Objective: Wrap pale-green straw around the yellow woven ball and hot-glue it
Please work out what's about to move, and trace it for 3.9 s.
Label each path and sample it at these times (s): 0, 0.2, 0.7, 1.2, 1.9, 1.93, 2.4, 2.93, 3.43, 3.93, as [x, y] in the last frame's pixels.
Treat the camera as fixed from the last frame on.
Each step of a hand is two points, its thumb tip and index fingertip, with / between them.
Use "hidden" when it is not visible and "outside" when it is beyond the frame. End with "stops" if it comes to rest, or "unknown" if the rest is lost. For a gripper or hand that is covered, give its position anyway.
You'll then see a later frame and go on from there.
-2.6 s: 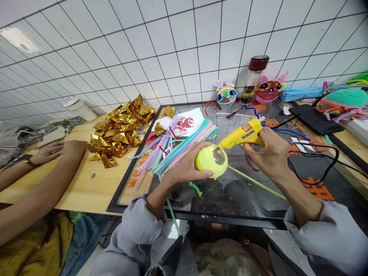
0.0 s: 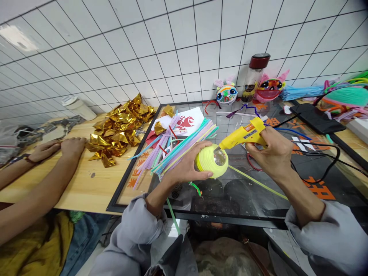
left hand: [214, 176]/[213, 145] [213, 176]/[213, 146] [213, 176]/[213, 146] [213, 176]/[213, 145] [213, 176]/[213, 145] [213, 176]/[213, 145] [213, 177]/[213, 145] [213, 176]/[213, 145] [212, 175]/[212, 145] [211, 169]/[206, 141]
right hand: [251, 140]/[256, 146] [251, 140]/[254, 145] [250, 140]/[257, 147] [250, 141]/[258, 148] [250, 141]/[259, 149] [250, 141]/[259, 149] [251, 140]/[259, 147] [248, 141]/[260, 148] [250, 137]/[257, 134] [239, 148]/[243, 148]

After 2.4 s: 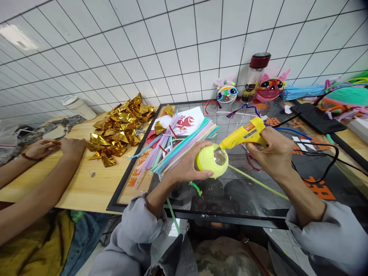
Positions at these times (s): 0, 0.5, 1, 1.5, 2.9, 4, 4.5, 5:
yellow hot glue gun: [247, 133] [246, 134] [252, 131] [248, 137] [254, 138] stops
pale-green straw: [258, 182] [258, 183] [260, 183] [255, 180] hidden [245, 205] [244, 209] [245, 210]
left hand: [213, 176]/[214, 145] [213, 176]/[213, 145] [213, 175]/[213, 145] [211, 169]/[207, 141] [214, 170]/[209, 147] [214, 170]/[209, 147] [215, 171]/[209, 148] [213, 170]/[208, 150]
right hand: [251, 140]/[260, 147] [248, 141]/[260, 148] [250, 136]/[258, 134] [240, 148]/[243, 148] unknown

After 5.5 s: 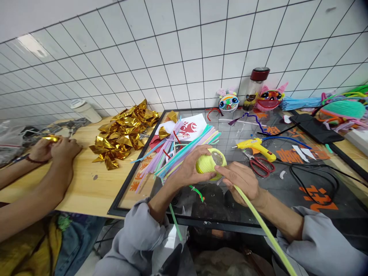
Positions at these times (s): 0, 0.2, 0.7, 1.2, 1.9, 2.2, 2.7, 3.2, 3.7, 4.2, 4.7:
pale-green straw: [258, 217] [260, 216] [285, 198] [288, 190] [288, 200] [284, 212] [274, 219] [279, 224] [248, 229] [247, 226] [244, 224]
left hand: [215, 174]/[211, 156] [215, 175]/[211, 157] [215, 176]/[212, 157] [215, 176]/[212, 157] [215, 176]/[213, 158] [208, 162]/[212, 158] [211, 159]/[211, 158] stops
right hand: [225, 181]/[214, 169] [224, 176]/[215, 169] [224, 168]/[216, 167] [222, 168]/[214, 165] [219, 168]/[213, 167] [218, 170]/[211, 167] [218, 172]/[208, 168] [214, 175]/[209, 168] [223, 167]/[216, 161] [223, 158]/[213, 152] [220, 162]/[211, 148]

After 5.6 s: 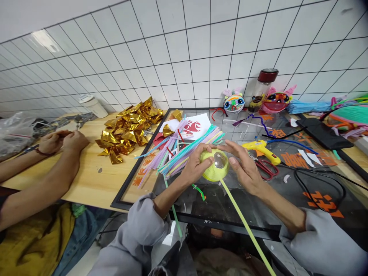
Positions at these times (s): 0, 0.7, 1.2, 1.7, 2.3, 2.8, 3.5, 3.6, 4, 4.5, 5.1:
pale-green straw: [246, 225] [245, 223] [246, 225] [245, 223] [247, 227] [243, 219] [246, 216] [246, 216] [248, 216] [246, 214] [248, 217]
left hand: [213, 159]/[211, 155] [213, 159]/[212, 153] [213, 159]/[211, 152] [212, 159]/[211, 152] [213, 159]/[211, 151] [213, 159]/[211, 151] [208, 160]/[211, 154] [208, 160]/[211, 155] [209, 157]/[217, 158] [208, 157]/[219, 157] [222, 176]/[219, 155]
right hand: [228, 161]/[222, 142] [226, 164]/[219, 144] [226, 165]/[224, 141] [220, 174]/[214, 148] [228, 161]/[223, 142] [223, 170]/[218, 146] [226, 165]/[219, 147] [226, 164]/[222, 145] [228, 162]/[229, 139] [227, 161]/[227, 141] [225, 163]/[224, 142]

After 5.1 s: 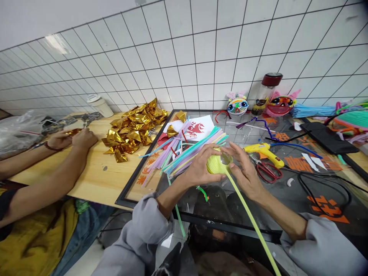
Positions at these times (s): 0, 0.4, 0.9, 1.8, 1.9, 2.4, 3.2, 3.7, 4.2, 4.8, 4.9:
yellow hot glue gun: [264, 151] [264, 151] [264, 151] [264, 151] [264, 151] [259, 149] [250, 138] stops
pale-green straw: [251, 219] [246, 217] [235, 216] [208, 103] [197, 85] [203, 115] [201, 105] [208, 106] [208, 96] stops
left hand: [225, 178]/[223, 156] [226, 178]/[223, 156] [222, 175]/[220, 153] [222, 171]/[217, 151] [221, 169]/[215, 149] [221, 168]/[213, 148] [223, 173]/[217, 150] [224, 174]/[218, 151] stops
right hand: [228, 164]/[228, 143] [223, 170]/[218, 167] [221, 165]/[214, 162] [220, 138]/[218, 140] [228, 135]/[225, 137] [254, 154]/[264, 155] [248, 147]/[253, 142] [249, 148]/[253, 145] [250, 149]/[253, 147] [251, 150]/[258, 153] [251, 149]/[258, 153]

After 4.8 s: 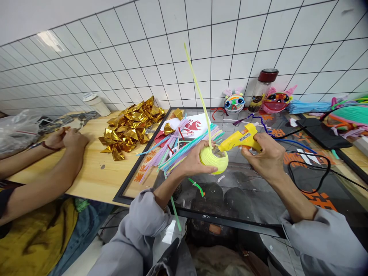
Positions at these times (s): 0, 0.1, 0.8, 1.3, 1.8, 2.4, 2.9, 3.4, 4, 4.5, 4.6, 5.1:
pale-green straw: [200, 92] [202, 94] [206, 93] [203, 91] [208, 90] [206, 95] [208, 91] [207, 89] [210, 86] [212, 88] [211, 88] [209, 94]

